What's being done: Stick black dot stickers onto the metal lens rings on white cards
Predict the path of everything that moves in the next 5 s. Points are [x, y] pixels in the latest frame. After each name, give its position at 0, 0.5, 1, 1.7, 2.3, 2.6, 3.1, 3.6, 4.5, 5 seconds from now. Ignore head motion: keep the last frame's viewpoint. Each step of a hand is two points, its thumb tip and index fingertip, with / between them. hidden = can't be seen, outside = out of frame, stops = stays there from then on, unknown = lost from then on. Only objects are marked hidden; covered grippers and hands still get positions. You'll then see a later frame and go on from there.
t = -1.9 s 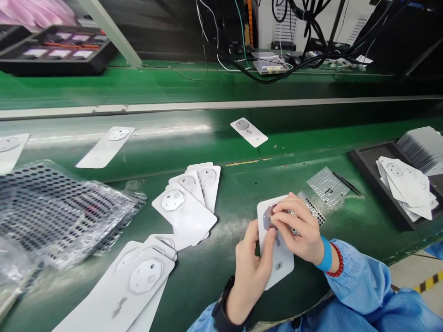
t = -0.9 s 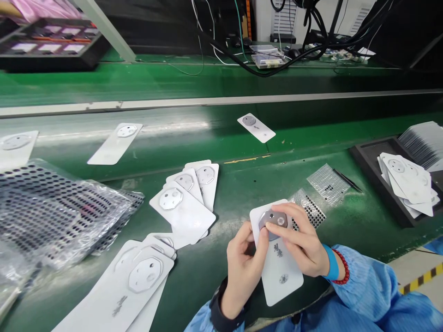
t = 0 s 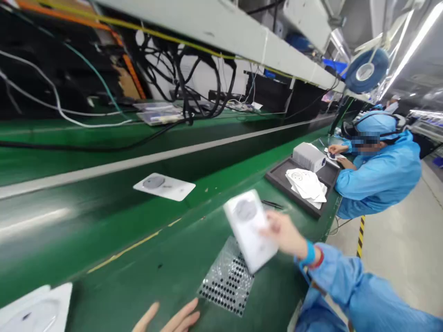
white card with metal lens ring: [251, 230] [308, 183] stops
white card with metal lens ring: [164, 186] [164, 186] [172, 194] outside outside outside outside outside outside outside
clear sheet of black dot stickers: [228, 278] [228, 278] [228, 278] [220, 272] [223, 270] [223, 268] [224, 266] [224, 266] [218, 283] [223, 281]
right hand: [255, 231]/[254, 222] [234, 184]/[237, 176] [156, 202]/[159, 195] [215, 301]/[203, 303] [212, 305]/[211, 312] [210, 305]/[211, 317] [204, 299]/[200, 312] [202, 324]/outside [221, 277]/[214, 269] [230, 278]/[223, 282]

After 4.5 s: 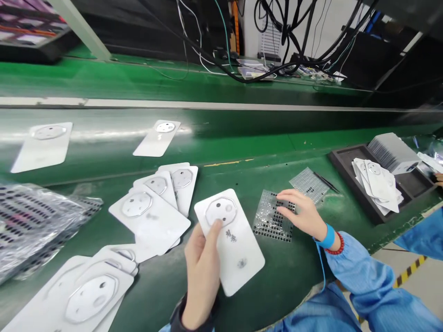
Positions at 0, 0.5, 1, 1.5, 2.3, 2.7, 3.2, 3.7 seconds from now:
white card with metal lens ring: [229, 242] [239, 281] [239, 281] [228, 285] [261, 241] [269, 246] [266, 246] [262, 253]
clear sheet of black dot stickers: [274, 216] [278, 217] [270, 217] [268, 207] stops
left hand: [225, 219]/[223, 216] [250, 223]/[252, 223] [264, 228]/[272, 239] [253, 238]/[263, 246] [252, 221]/[256, 218] [261, 234]/[267, 228] [257, 235]/[264, 234] [258, 239]/[264, 245]
right hand: [275, 214]/[272, 205] [279, 219]/[274, 218] [266, 232]/[262, 235] [267, 237]/[262, 240] [274, 220]/[271, 226] [266, 228]/[257, 233] [274, 240]/[253, 235] [272, 231]/[266, 215]

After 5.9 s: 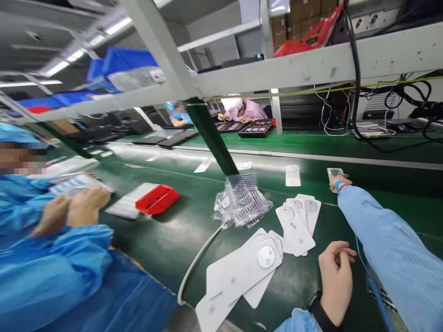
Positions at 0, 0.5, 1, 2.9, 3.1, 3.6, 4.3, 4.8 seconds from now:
white card with metal lens ring: hidden hidden [342, 246] [377, 287] [355, 258] [408, 293] [399, 291] [372, 277]
clear sheet of black dot stickers: hidden hidden hidden [389, 282] [392, 285] [405, 262] [405, 262] [394, 277]
left hand: [345, 252]/[353, 248] [349, 246]/[348, 248] [320, 229]/[309, 219] [365, 268]/[367, 287] [347, 249]/[327, 228] [389, 288]/[388, 280] [388, 281]/[380, 276] [364, 262]/[352, 258]

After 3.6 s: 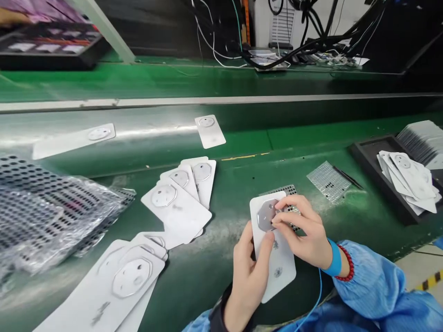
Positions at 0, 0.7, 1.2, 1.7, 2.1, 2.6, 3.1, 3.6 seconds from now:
white card with metal lens ring: [273, 244] [266, 249] [247, 242] [265, 243] [282, 246] [282, 246] [243, 225] [276, 237]
clear sheet of black dot stickers: [284, 201] [284, 201] [281, 211] [291, 202] [282, 222] [281, 229] [285, 224] [312, 213]
left hand: [271, 231]/[272, 222] [269, 228]/[265, 223] [248, 220]/[242, 218] [254, 213]/[261, 213] [279, 223]/[285, 220] [281, 224]/[284, 240] [244, 213]/[245, 209] [273, 230]/[272, 218]
right hand: [279, 219]/[274, 225] [293, 227]/[276, 222] [286, 223]/[282, 201] [300, 221]/[292, 213] [285, 219]/[277, 219] [282, 222]/[281, 226] [286, 219]/[282, 222] [285, 220]/[281, 226]

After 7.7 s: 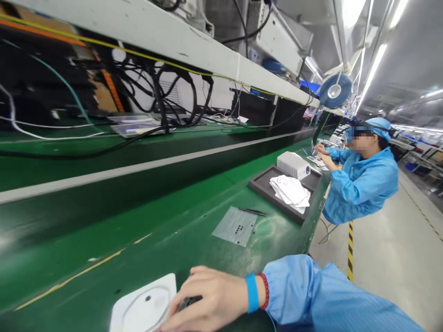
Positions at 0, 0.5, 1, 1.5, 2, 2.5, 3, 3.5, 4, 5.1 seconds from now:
white card with metal lens ring: [142, 312] [142, 312] [142, 312] [142, 312] [142, 312] outside outside outside outside outside
clear sheet of black dot stickers: hidden [209, 289] [202, 315] [200, 330] [195, 331] outside outside outside outside [174, 319]
right hand: outside outside outside outside outside [189, 308]/[189, 323] outside outside outside [191, 318]/[179, 319]

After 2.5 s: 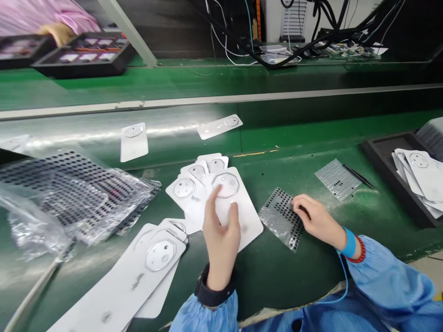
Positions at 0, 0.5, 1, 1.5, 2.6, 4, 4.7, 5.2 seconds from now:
white card with metal lens ring: [234, 208] [274, 220] [270, 225] [269, 231] [238, 217] [271, 225] [282, 234] [282, 241]
clear sheet of black dot stickers: [284, 219] [295, 212] [295, 212] [295, 212] [286, 207] [276, 203] [301, 206] [301, 206]
left hand: [242, 201]/[227, 189] [278, 221]/[275, 211] [272, 218]/[272, 216] [274, 216]/[269, 212] [239, 204]/[225, 191] [267, 205]/[274, 215] [279, 225]/[282, 213] [275, 227]/[283, 224]
right hand: [296, 208]/[295, 216] [283, 206]/[278, 211] [289, 220]/[269, 217] [283, 220]/[279, 197] [293, 213]/[287, 208] [281, 219]/[274, 221] [280, 213]/[271, 219] [287, 230]/[270, 224]

